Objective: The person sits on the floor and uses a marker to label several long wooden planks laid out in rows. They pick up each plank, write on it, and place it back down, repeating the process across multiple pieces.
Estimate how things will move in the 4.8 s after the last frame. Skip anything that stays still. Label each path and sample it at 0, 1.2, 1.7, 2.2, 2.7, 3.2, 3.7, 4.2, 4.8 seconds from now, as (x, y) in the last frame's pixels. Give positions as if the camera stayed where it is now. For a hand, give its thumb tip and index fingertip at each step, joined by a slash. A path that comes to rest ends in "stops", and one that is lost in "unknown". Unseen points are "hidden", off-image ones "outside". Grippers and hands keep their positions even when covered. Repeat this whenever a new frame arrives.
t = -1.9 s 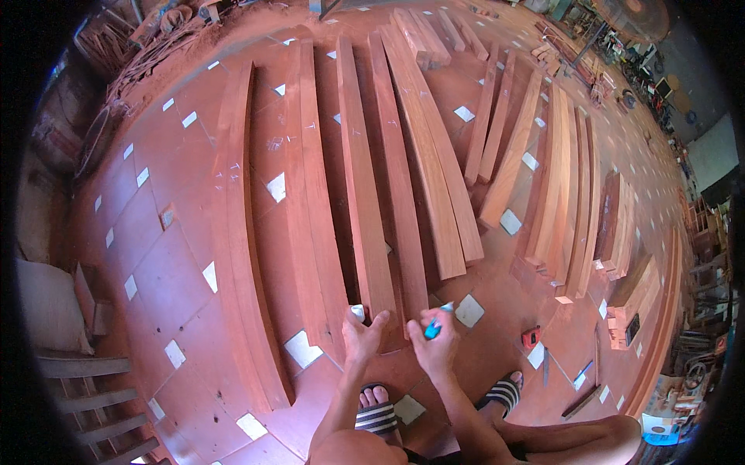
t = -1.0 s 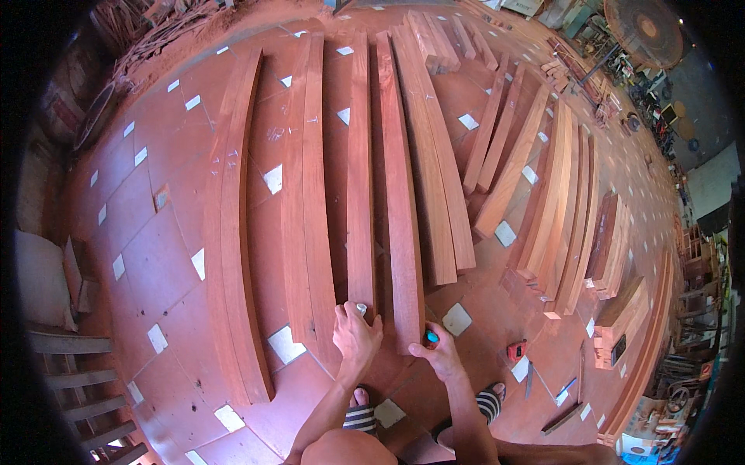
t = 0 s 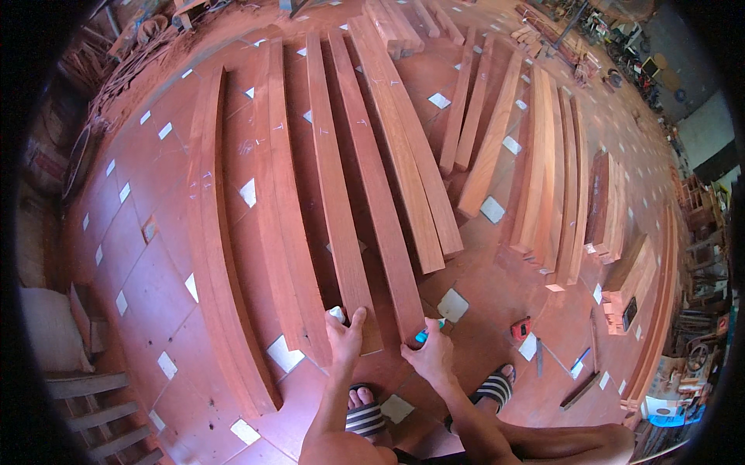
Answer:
turquoise marker pen: (426, 332) (415, 361) (423, 205) (353, 107) (341, 106) (369, 105) (408, 185) (417, 343) (429, 342)
small white marker cap: (336, 314) (366, 261) (377, 213) (383, 223) (384, 224) (387, 221) (381, 218) (356, 317) (372, 323)
long reddish wooden plank: (335, 195) (347, 195) (348, 184) (348, 184) (348, 184) (348, 184) (348, 184) (348, 184) (343, 197)
long reddish wooden plank: (378, 195) (376, 195) (373, 180) (373, 180) (373, 180) (373, 180) (373, 180) (373, 180) (383, 196)
left hand: (362, 310)/(343, 312) (390, 264)/(358, 260) (382, 216)/(366, 210) (388, 223)/(373, 220) (389, 223)/(374, 223) (389, 221)/(375, 221) (385, 217)/(370, 213) (372, 315)/(356, 309) (386, 332)/(364, 320)
right hand: (403, 346)/(426, 321) (397, 368)/(407, 351) (411, 198)/(409, 196) (338, 110)/(347, 116) (331, 111)/(341, 114) (352, 110)/(360, 114) (391, 179)/(392, 175) (387, 365)/(416, 329) (397, 360)/(420, 316)

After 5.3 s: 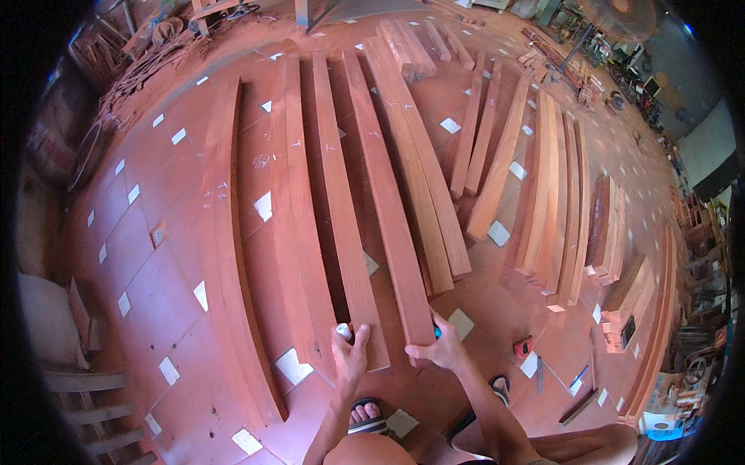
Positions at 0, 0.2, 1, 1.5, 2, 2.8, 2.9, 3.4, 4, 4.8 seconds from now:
turquoise marker pen: (438, 331) (426, 308) (424, 339) (435, 318) (449, 312) (449, 145) (439, 144) (412, 158) stops
small white marker cap: (343, 331) (344, 306) (358, 331) (371, 328) (373, 322) (364, 202) (364, 194) (355, 205) (360, 205) (365, 198)
long reddish wooden plank: (341, 213) (345, 199) (352, 209) (359, 214) (354, 215) (348, 196) stops
long reddish wooden plank: (388, 207) (383, 196) (375, 206) (381, 208) (371, 189) stops
left hand: (364, 326)/(353, 330) (362, 301)/(356, 308) (374, 323)/(363, 327) (382, 324)/(375, 326) (390, 322)/(367, 313) (387, 203)/(359, 195) (385, 204)/(353, 198) (377, 210)/(345, 205) (381, 208)/(353, 205) (383, 204)/(357, 201)
right hand: (408, 349)/(421, 303) (398, 325)/(410, 282) (396, 359)/(406, 321) (404, 341)/(420, 327) (431, 323)/(443, 301) (441, 156)/(450, 157) (433, 155)/(440, 156) (403, 164)/(409, 168) (397, 164)/(398, 167) (401, 162)/(400, 164)

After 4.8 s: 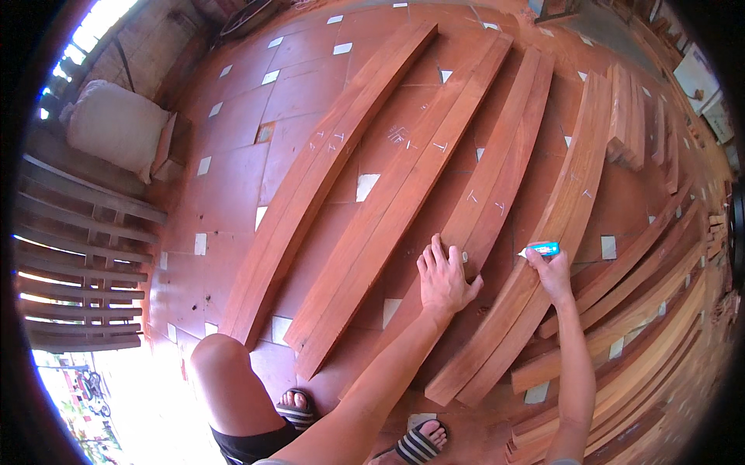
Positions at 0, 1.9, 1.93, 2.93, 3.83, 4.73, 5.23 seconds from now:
turquoise marker pen: (541, 250) (318, 248) (322, 250) (534, 383) (469, 317) (469, 353) (460, 361)
small white marker cap: (463, 257) (256, 356) (258, 362) (396, 266) stops
long reddish wooden plank: (286, 183) (300, 222) (300, 221) (397, 290) (403, 291) (406, 294) (409, 293)
long reddish wooden plank: (306, 191) (333, 219) (333, 220) (420, 268) (426, 266) (429, 269) (432, 268)
left hand: (475, 277)/(453, 254) (269, 376)/(248, 354) (272, 384)/(250, 361) (374, 297)/(398, 259) stops
right hand: (528, 250)/(527, 250) (278, 251)/(325, 242) (280, 253)/(327, 242) (505, 424)/(539, 368) (454, 304)/(456, 320) (455, 336)/(455, 345) (446, 346)/(449, 356)

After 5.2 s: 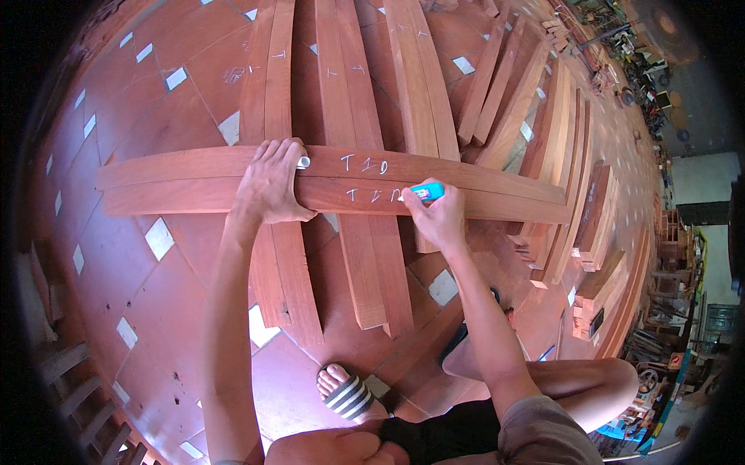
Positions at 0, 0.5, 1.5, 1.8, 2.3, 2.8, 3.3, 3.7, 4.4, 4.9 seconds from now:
turquoise marker pen: (425, 193) (518, 184) (459, 185) (400, 195) (422, 237) (359, 279) (264, 320) (244, 332) (289, 231) (377, 261)
small white marker cap: (303, 163) (297, 165) (294, 145) (361, 302) (385, 314) (317, 357) (242, 376) (217, 376) (216, 336) (203, 263)
long reddish wooden plank: (328, 195) (322, 198) (292, 103) (274, 108) (275, 120) (233, 149) (185, 186) (187, 188) (182, 205) (182, 205)
long reddish wooden plank: (329, 163) (320, 165) (312, 82) (295, 90) (295, 103) (257, 136) (206, 177) (203, 186) (205, 197) (205, 197)
left hand: (303, 209)/(300, 157) (303, 209)/(294, 159) (307, 162)/(286, 136) (388, 310)/(359, 292) (408, 322)/(384, 307) (318, 352)/(336, 335) (237, 373)/(247, 360) (226, 368)/(226, 365) (238, 326)/(202, 337) (238, 262)/(196, 266)
right hand: (403, 190)/(411, 200) (504, 220)/(514, 166) (415, 228)/(447, 181) (349, 235)/(394, 185) (374, 279)/(420, 219) (304, 324)/(350, 265) (225, 364)/(252, 307) (221, 357)/(241, 311) (254, 250)/(302, 211) (339, 273)/(389, 241)

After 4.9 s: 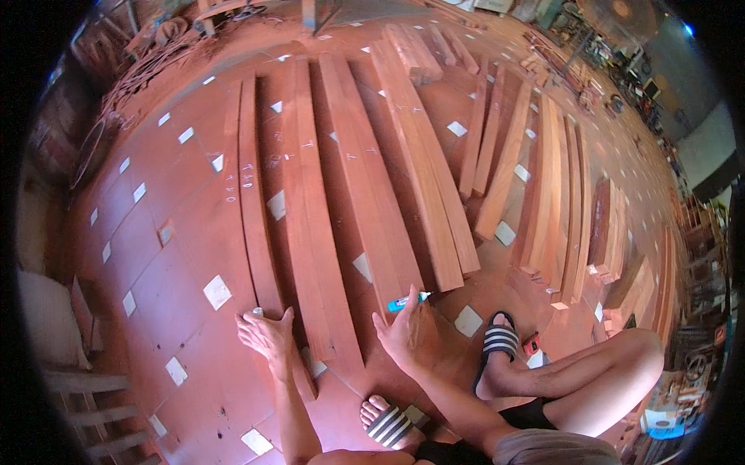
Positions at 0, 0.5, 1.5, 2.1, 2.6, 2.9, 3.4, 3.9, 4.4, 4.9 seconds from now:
turquoise marker pen: (406, 302) (418, 304) (357, 317) (391, 346) (397, 348) stops
small white marker cap: (257, 313) (254, 315) (296, 389) (311, 354) stops
long reddish wooden plank with a hole: (296, 212) (296, 212) (296, 212) (294, 239) (296, 237) (297, 236) (298, 241) (297, 238) (296, 230) (297, 228)
long reddish wooden plank: (318, 209) (318, 209) (318, 209) (333, 231) (341, 231) (341, 231) (340, 232) (340, 230) (339, 223) (339, 221)
left hand: (288, 313)/(251, 315) (281, 316)/(249, 318) (308, 379)/(296, 374) (335, 352)/(307, 348) (336, 351)/(312, 352) (331, 351)/(319, 349) (310, 354)/(316, 352) (311, 353)/(318, 351) (313, 352)/(319, 356) (321, 348)/(322, 352)
right hand: (375, 315)/(414, 285) (385, 319)/(426, 286) (337, 324)/(354, 299) (367, 362)/(384, 333) (378, 363)/(386, 338) stops

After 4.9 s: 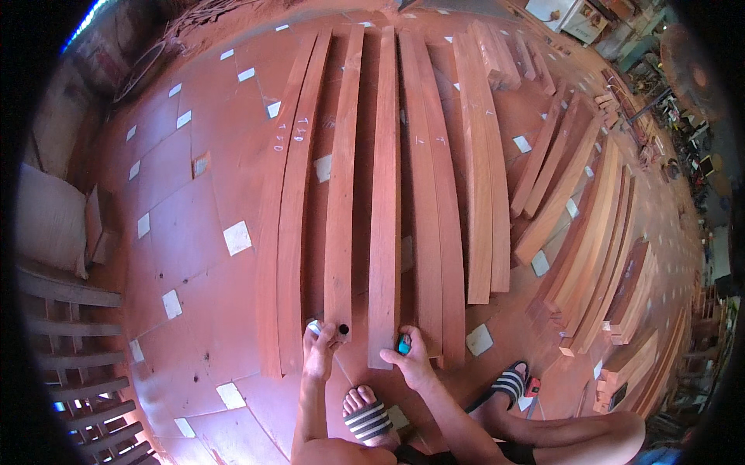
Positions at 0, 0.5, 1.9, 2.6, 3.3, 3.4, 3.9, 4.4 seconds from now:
turquoise marker pen: (404, 345) (402, 344) (376, 340) (369, 338) (390, 341) (391, 344) (390, 344) (384, 343)
small white marker cap: (314, 327) (316, 328) (327, 326) (318, 317) (323, 318) (325, 321) stops
long reddish wooden plank with a hole: (341, 195) (343, 192) (347, 183) (355, 159) (355, 187) stops
long reddish wooden plank: (385, 201) (386, 199) (373, 185) (378, 165) (385, 191) (381, 193) stops
left hand: (329, 324)/(328, 328) (342, 329)/(328, 328) (344, 337)/(333, 324) (340, 321)/(324, 326) (342, 319)/(339, 318) (343, 320)/(338, 321) stops
right hand: (381, 352)/(397, 330) (377, 351)/(396, 331) (355, 349)/(371, 336) (350, 348)/(367, 333) (367, 350)/(385, 333) (367, 352)/(388, 334) (368, 355)/(387, 334) (360, 354)/(377, 337)

